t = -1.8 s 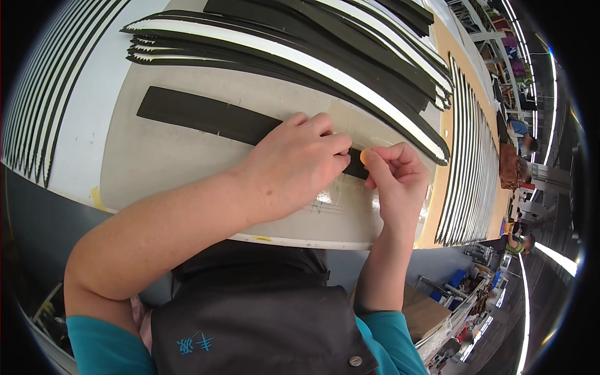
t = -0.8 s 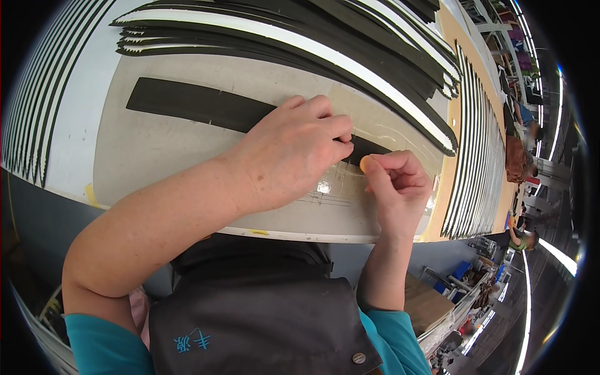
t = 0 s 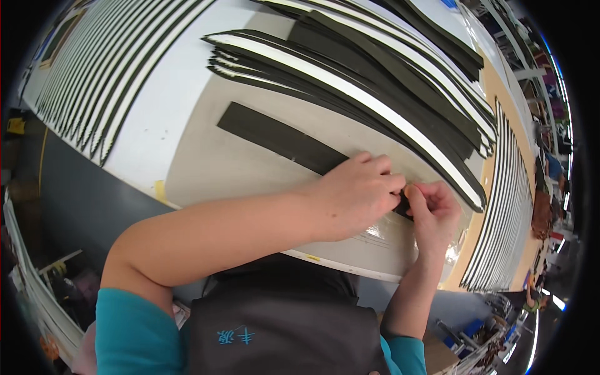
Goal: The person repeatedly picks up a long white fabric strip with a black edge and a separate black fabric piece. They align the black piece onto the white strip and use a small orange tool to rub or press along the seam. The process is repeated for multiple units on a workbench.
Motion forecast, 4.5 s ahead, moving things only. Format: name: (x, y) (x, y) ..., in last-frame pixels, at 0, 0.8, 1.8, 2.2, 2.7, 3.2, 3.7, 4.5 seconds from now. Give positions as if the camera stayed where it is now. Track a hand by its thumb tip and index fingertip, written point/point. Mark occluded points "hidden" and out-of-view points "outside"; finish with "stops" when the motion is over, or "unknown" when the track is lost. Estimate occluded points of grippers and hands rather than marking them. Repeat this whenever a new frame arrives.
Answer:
folded black fabric strip: (321, 159) (335, 175) (397, 68) stops
small orange tool: (407, 190) hidden (437, 241) stops
long white strip with black edges and black back: (361, 95) (361, 95) (361, 95) (386, 119) (403, 134) (358, 168) (367, 175) (376, 184)
left hand: (376, 209)/(390, 202) (238, 154)/(236, 128) (336, 99)/(347, 83) (329, 101)/(340, 80) (321, 92)/(350, 70) (261, 144)/(288, 131) (269, 148)/(297, 136) (333, 174)/(351, 166)
right hand: (411, 187)/(413, 191) (412, 216)/(423, 200) (455, 177)/(464, 163) (444, 182)/(459, 167) (445, 203)/(465, 188) (414, 236)/(429, 221) (422, 251)/(443, 236) (430, 242)/(447, 228)

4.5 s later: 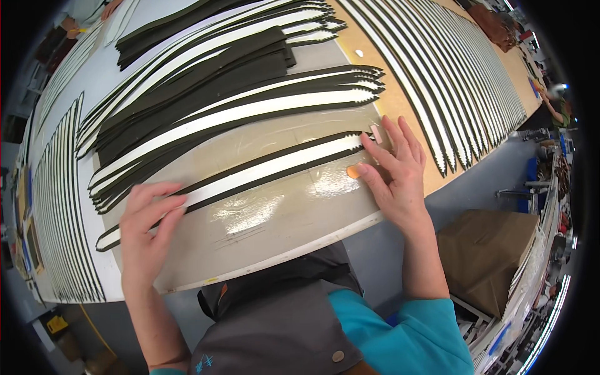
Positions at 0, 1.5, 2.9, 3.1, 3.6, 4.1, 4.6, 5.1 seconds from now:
long white strip with black edges and black back: (236, 180) (236, 187) (216, 190) (216, 191) (211, 194) stops
left hand: (180, 216)/(183, 200) (281, 181)/(298, 163) (289, 171)/(307, 155) (296, 172)/(306, 157) (298, 178)/(293, 147) (283, 184)/(288, 157) (259, 193)/(260, 166) (253, 192)/(260, 176)
right hand: (357, 170)/(364, 139) (366, 163)/(366, 141) (322, 147)/(322, 138) (321, 149)/(322, 139) (313, 188)/(303, 161) (308, 196)/(302, 157) (309, 195)/(296, 156) (311, 194)/(295, 159)

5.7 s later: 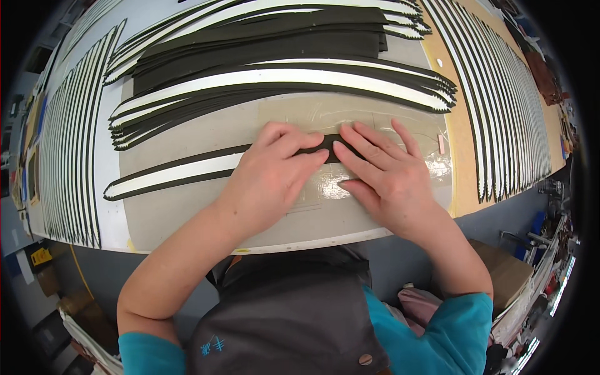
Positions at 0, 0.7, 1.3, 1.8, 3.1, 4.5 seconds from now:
long white strip with black edges and black back: (258, 157) (253, 158) (263, 159) (271, 157) (254, 159) (232, 155)
left hand: (305, 169)/(323, 156) (304, 168)/(300, 151) (306, 170)/(316, 151) (299, 171)/(310, 149) (282, 185)/(299, 162) (291, 184)/(302, 160)
right hand: (349, 185)/(340, 147) (372, 161)/(371, 137) (366, 183)/(365, 157) (362, 188)/(368, 151) (374, 179)/(375, 151) (331, 141)/(337, 133)

